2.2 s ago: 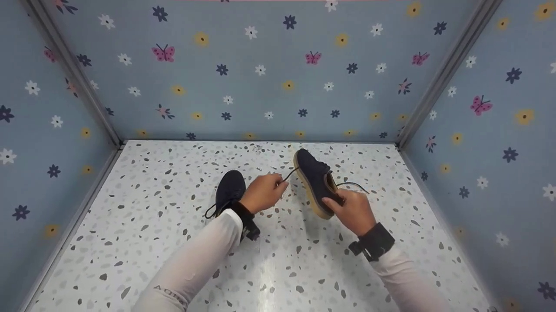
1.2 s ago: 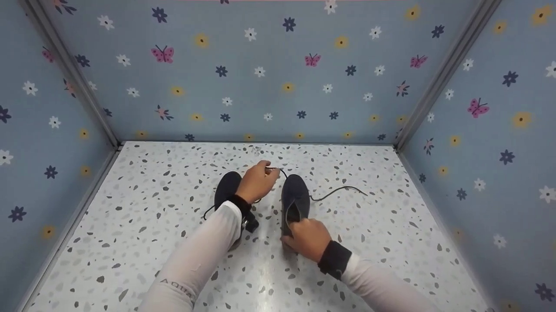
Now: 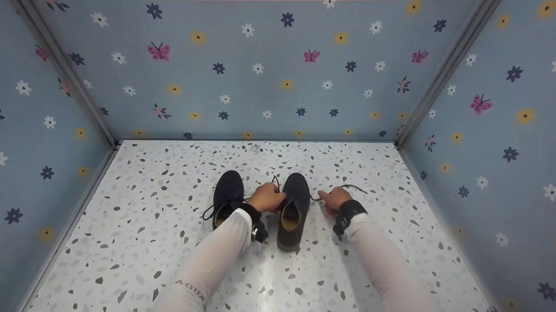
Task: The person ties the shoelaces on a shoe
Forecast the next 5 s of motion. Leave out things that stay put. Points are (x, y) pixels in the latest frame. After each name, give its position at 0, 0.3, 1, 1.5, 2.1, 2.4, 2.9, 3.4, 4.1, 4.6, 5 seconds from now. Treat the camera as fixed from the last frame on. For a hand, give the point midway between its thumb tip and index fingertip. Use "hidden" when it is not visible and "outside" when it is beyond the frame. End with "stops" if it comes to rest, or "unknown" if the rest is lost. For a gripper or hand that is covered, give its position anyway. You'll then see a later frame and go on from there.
black shoelace: (297, 198) (296, 199) (298, 200) (298, 200) (298, 198) (301, 196) (306, 191) (312, 179) (304, 179) (299, 175) (294, 178)
left hand: (275, 194) (275, 196) (274, 190) (273, 184) (273, 178) (276, 174) (286, 171) (301, 177) (302, 185) (297, 183) (292, 183)
right hand: (316, 197) (315, 198) (325, 194) (328, 189) (328, 185) (327, 169) (324, 158) (312, 156) (296, 150) (303, 157) (306, 174)

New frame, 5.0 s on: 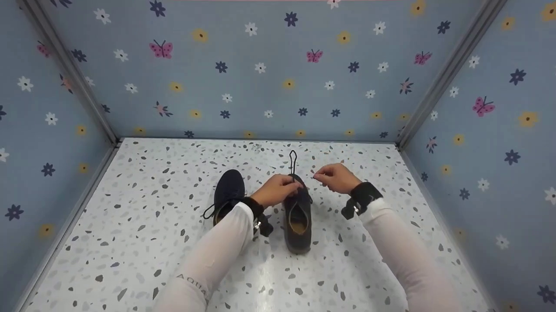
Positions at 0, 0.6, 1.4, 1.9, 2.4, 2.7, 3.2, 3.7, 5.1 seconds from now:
black shoelace: (295, 179) (302, 192) (308, 185) (310, 184) (307, 184) (307, 185) (305, 186) (302, 191) (298, 194)
left hand: (294, 183) (292, 184) (291, 183) (292, 182) (290, 182) (289, 183) (289, 183) (289, 183) (284, 189)
right hand: (308, 174) (301, 198) (315, 184) (324, 182) (320, 181) (317, 183) (311, 186) (303, 193) (305, 188)

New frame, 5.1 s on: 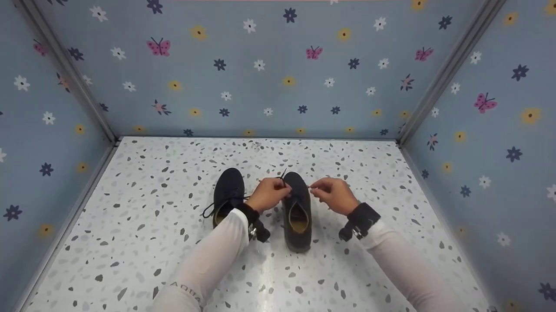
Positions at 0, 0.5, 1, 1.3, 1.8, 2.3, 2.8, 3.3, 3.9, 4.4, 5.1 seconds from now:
left hand: (284, 187) (285, 189) (284, 190) (285, 190) (285, 189) (285, 190) (286, 188) (285, 182) (279, 167) (276, 166) (279, 174)
right hand: (305, 186) (313, 177) (301, 185) (295, 189) (299, 188) (301, 171) (308, 161) (319, 153) (319, 154) (320, 154) (330, 163)

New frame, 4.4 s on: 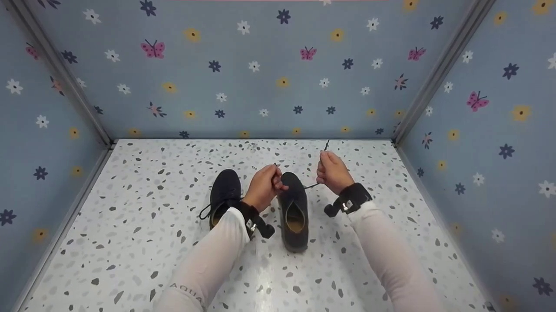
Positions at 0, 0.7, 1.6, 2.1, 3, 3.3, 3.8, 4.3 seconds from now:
black shoelace: (301, 189) (303, 197) (302, 203) (300, 202) (298, 201) stops
left hand: (272, 166) (275, 175) (268, 184) (270, 180) (270, 201) (269, 212) (269, 200) (272, 194)
right hand: (316, 154) (326, 163) (331, 169) (325, 175) (322, 177) (323, 181) (322, 181) (324, 174)

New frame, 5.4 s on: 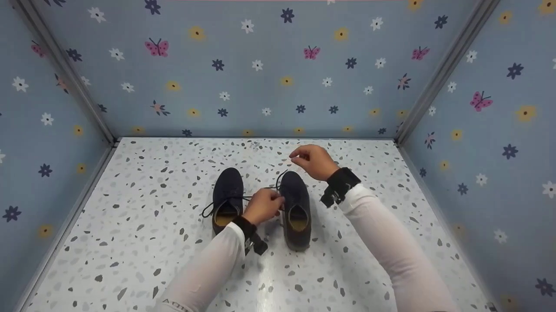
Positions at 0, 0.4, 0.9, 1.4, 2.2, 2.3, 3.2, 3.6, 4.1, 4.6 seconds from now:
left hand: (278, 198) (276, 193) (271, 186) (275, 191) (268, 180) (270, 177) (280, 182) (279, 180) (277, 178) (279, 184)
right hand: (285, 156) (302, 161) (294, 187) (281, 202) (286, 199) (287, 199) (291, 199) (292, 197) (294, 187) (296, 182)

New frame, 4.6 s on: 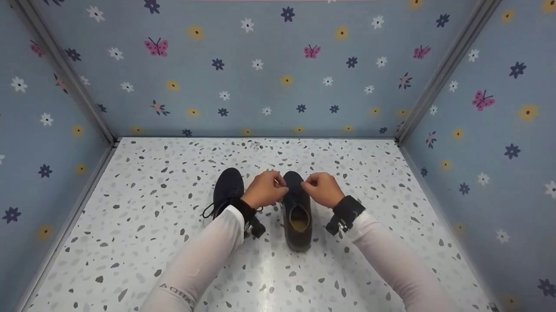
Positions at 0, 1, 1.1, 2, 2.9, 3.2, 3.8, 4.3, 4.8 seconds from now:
black shoelace: (295, 192) (304, 195) (306, 197) (297, 196) (297, 192) (297, 191) (295, 196) (291, 201) (292, 201)
left hand: (279, 184) (302, 209) (303, 208) (281, 188) (289, 183) (288, 184) (286, 185) (284, 186) (280, 187)
right hand: (297, 182) (299, 179) (299, 179) (295, 178) (293, 179) (294, 178) (297, 193) (289, 210) (293, 205)

